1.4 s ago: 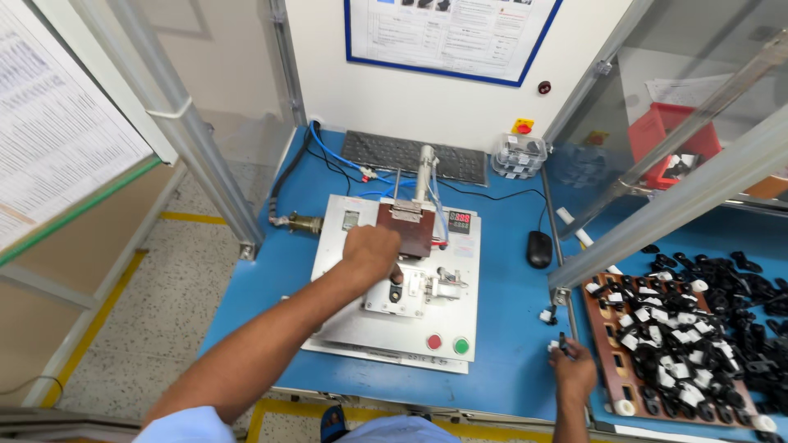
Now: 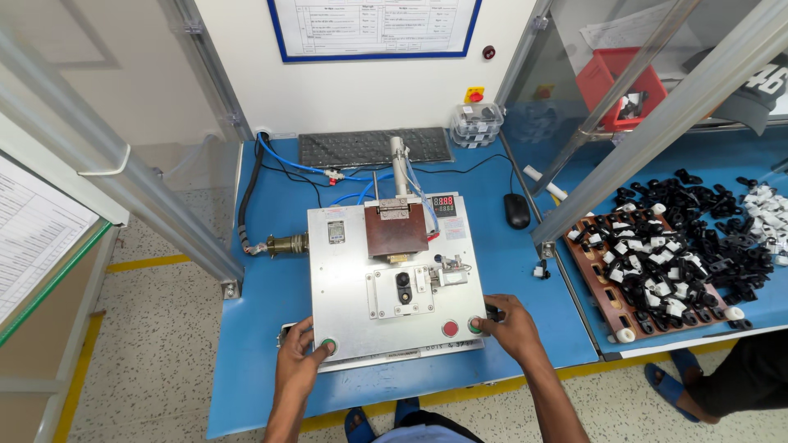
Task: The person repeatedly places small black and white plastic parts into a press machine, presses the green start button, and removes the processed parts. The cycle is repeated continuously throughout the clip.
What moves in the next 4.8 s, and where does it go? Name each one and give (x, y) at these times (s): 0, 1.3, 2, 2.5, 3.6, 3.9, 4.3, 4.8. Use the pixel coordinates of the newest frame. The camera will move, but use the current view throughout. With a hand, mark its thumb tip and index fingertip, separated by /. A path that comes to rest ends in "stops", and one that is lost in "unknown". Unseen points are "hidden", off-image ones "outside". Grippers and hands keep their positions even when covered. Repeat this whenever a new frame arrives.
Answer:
black and white plastic part: (404, 288) (309, 287) (367, 327) (316, 355) (293, 356) (345, 295) hidden hidden
black and white plastic part: (495, 314) (411, 298) (412, 298) (406, 292) stops
black and white plastic part: (540, 272) (540, 272) (540, 272) (540, 272) (540, 272) (540, 272) (539, 289) (544, 307)
left hand: (332, 348)/(315, 321) (315, 297)/(300, 278) (364, 345)/(344, 315) (293, 351)/(309, 333) (321, 355)/(307, 342) (382, 288)/(375, 275) (398, 285)/(384, 271) (398, 282)/(387, 266)
right hand: (471, 325)/(480, 302) (412, 297)/(408, 278) (418, 296)/(427, 290) (458, 317)/(447, 300) (473, 334)/(464, 337) (537, 274)/(548, 278) (537, 296)/(546, 292) (544, 309)/(544, 296)

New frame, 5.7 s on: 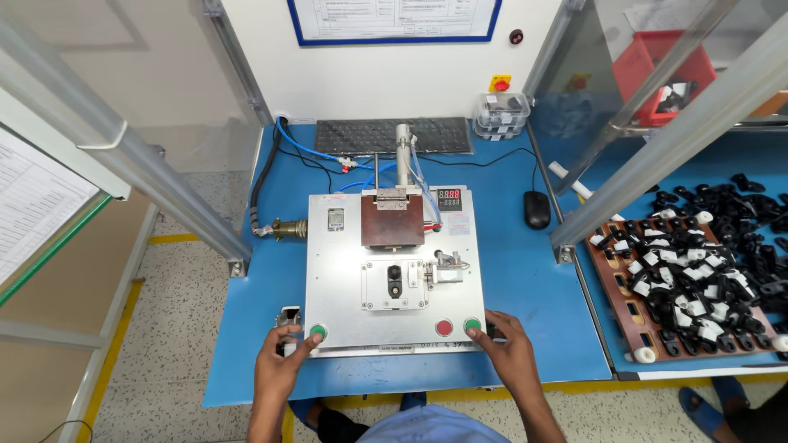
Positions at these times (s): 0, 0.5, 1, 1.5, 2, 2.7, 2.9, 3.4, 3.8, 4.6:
black and white plastic part: hidden hidden (322, 320) (343, 284) (301, 332) (287, 349) (284, 352) hidden hidden hidden
black and white plastic part: (394, 282) (394, 282) (394, 282) (372, 263) (329, 310) (298, 316) (292, 331) (294, 334) (289, 333) (391, 252)
black and white plastic part: (491, 329) (489, 327) (513, 307) (408, 280) (396, 288) stops
left hand: (320, 337)/(298, 331) (320, 332)/(306, 320) (353, 312)/(340, 299) (374, 267)/(362, 248) (343, 321)/(319, 307) (304, 321)/(295, 304) (286, 324)/(297, 320) (321, 331)/(304, 317) (313, 332)/(303, 315) (397, 273)/(390, 252)
right hand: (472, 332)/(480, 314) (466, 330)/(476, 315) (517, 309)/(518, 292) (410, 282)/(407, 262) (396, 287)/(411, 276) (455, 310)/(452, 295) (489, 327)/(493, 310) (471, 330)/(465, 330) (463, 327)/(461, 329) (568, 321)/(563, 314)

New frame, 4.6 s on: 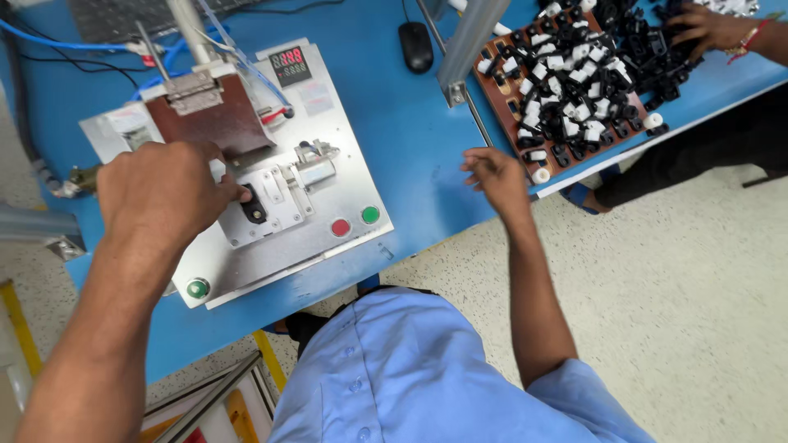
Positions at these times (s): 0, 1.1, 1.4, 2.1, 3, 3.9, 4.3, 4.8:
black and white plastic part: (217, 170) (161, 272) (180, 320) (171, 313) (129, 272) (129, 360) outside hidden
black and white plastic part: (252, 206) (252, 206) (252, 206) (252, 206) (174, 203) (169, 292) (80, 379) outside
black and white plastic part: hidden (484, 124) (398, 208) (395, 203) (254, 197) (245, 208) stops
left hand: (242, 193)/(221, 167) (184, 256)/(168, 247) (202, 298)/(194, 284) (198, 295)/(194, 289) (164, 230)/(127, 207) (169, 324)/(111, 332) outside/(4, 430) outside
right hand: (470, 160)/(464, 153) (500, 109)/(495, 112) (394, 197)/(391, 189) (389, 202)/(391, 186) (259, 199)/(244, 174) (250, 200)/(258, 188) (243, 205)/(254, 188) (296, 165)/(309, 155)

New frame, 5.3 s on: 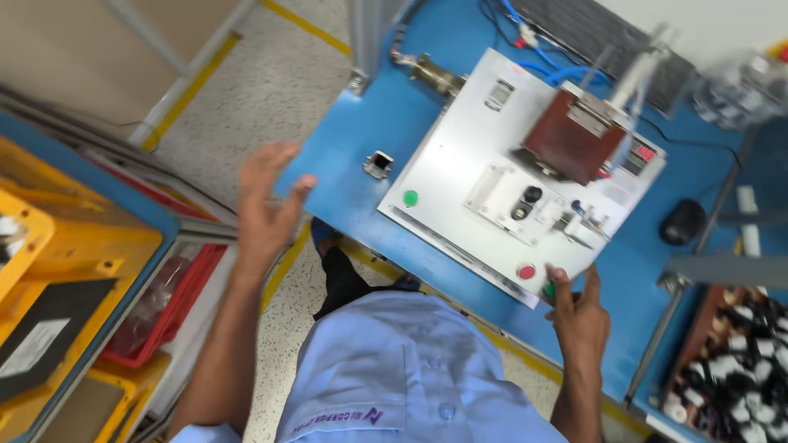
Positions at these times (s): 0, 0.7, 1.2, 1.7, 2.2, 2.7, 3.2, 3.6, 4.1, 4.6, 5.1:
black and white plastic part: (526, 203) (526, 203) (526, 203) (526, 203) (526, 203) (526, 203) (526, 203) (526, 203) (526, 203) (567, 213) (488, 200)
black and white plastic part: hidden hidden (735, 417) (719, 406) outside (620, 341) (590, 319) (595, 321) (667, 351) (589, 244) (556, 227)
left hand: (292, 187)/(279, 163) (430, 210)/(429, 181) (499, 203)/(505, 174) (553, 207)/(543, 182) (561, 212)/(558, 191) (522, 208)/(526, 184) (434, 209)/(427, 187) (424, 211)/(415, 191) (464, 196)/(464, 170) (579, 207)/(587, 184) (499, 209)/(505, 185)
right hand: (565, 280)/(587, 274) (570, 302)/(558, 292) (593, 311)/(588, 295) (680, 386)/(727, 417) (721, 425)/(741, 440) (630, 345)/(630, 329) (571, 304)/(573, 297) (566, 303)/(581, 298) (661, 349)/(682, 337) (592, 246)/(607, 223) (564, 226)/(587, 230)

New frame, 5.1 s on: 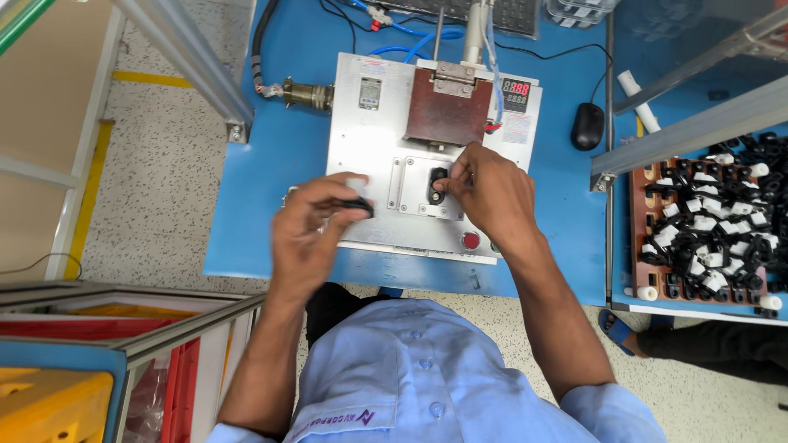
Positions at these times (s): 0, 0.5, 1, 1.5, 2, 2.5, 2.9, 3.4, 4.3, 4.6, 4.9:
black and white plastic part: (357, 198) (400, 207) (337, 216) (306, 220) (298, 215) hidden hidden hidden (300, 217) (301, 218) (323, 204)
black and white plastic part: hidden hidden hidden hidden hidden hidden hidden (671, 240) (512, 236) (511, 242) (565, 247)
left hand: (359, 207)/(350, 185) (405, 231)/(374, 192) (312, 209)/(328, 188) (335, 222)/(327, 210) (330, 228)/(315, 211) (435, 162)/(429, 156) (439, 175)/(423, 154) (441, 169)/(421, 153) (329, 225)/(317, 207) (333, 222)/(315, 201) (357, 207)/(342, 185)
right hand: (442, 182)/(462, 176) (441, 194)/(434, 183) (523, 250)/(531, 233) (497, 239)/(486, 234) (491, 237)/(483, 235) (500, 249)/(499, 228) (638, 263)/(644, 248) (658, 247)/(666, 238) (488, 238)/(501, 227) (506, 237)/(514, 222) (565, 244)/(567, 227)

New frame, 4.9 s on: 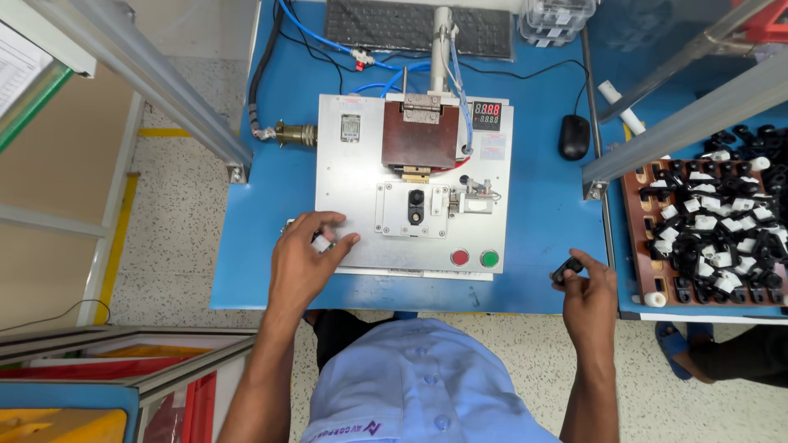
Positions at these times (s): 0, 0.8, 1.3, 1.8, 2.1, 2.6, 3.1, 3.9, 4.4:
black and white plastic part: (321, 240) (286, 238) (326, 260) (299, 266) hidden hidden hidden hidden hidden
black and white plastic part: (416, 206) (323, 208) (371, 237) (307, 241) (308, 250) (296, 254) (390, 202) (351, 222) (329, 233)
black and white plastic part: (566, 271) (421, 214) stops
black and white plastic part: hidden hidden hidden hidden hidden hidden (670, 240) (560, 244) (523, 269)
left hand: (354, 241)/(340, 221) (331, 217)/(309, 194) (376, 260)/(348, 239) (305, 232)/(316, 233) (333, 249)/(317, 251) (333, 256)/(326, 241) (421, 204)/(411, 188) (409, 196)/(407, 175) (354, 231)/(347, 217)
right hand: (567, 268)/(568, 251) (422, 208)/(431, 185) (433, 210)/(443, 205) (509, 265)/(530, 239) (491, 259)/(484, 256) (485, 260)/(480, 252) (652, 240)/(687, 238) (574, 246)/(567, 230) (521, 262)/(520, 248)

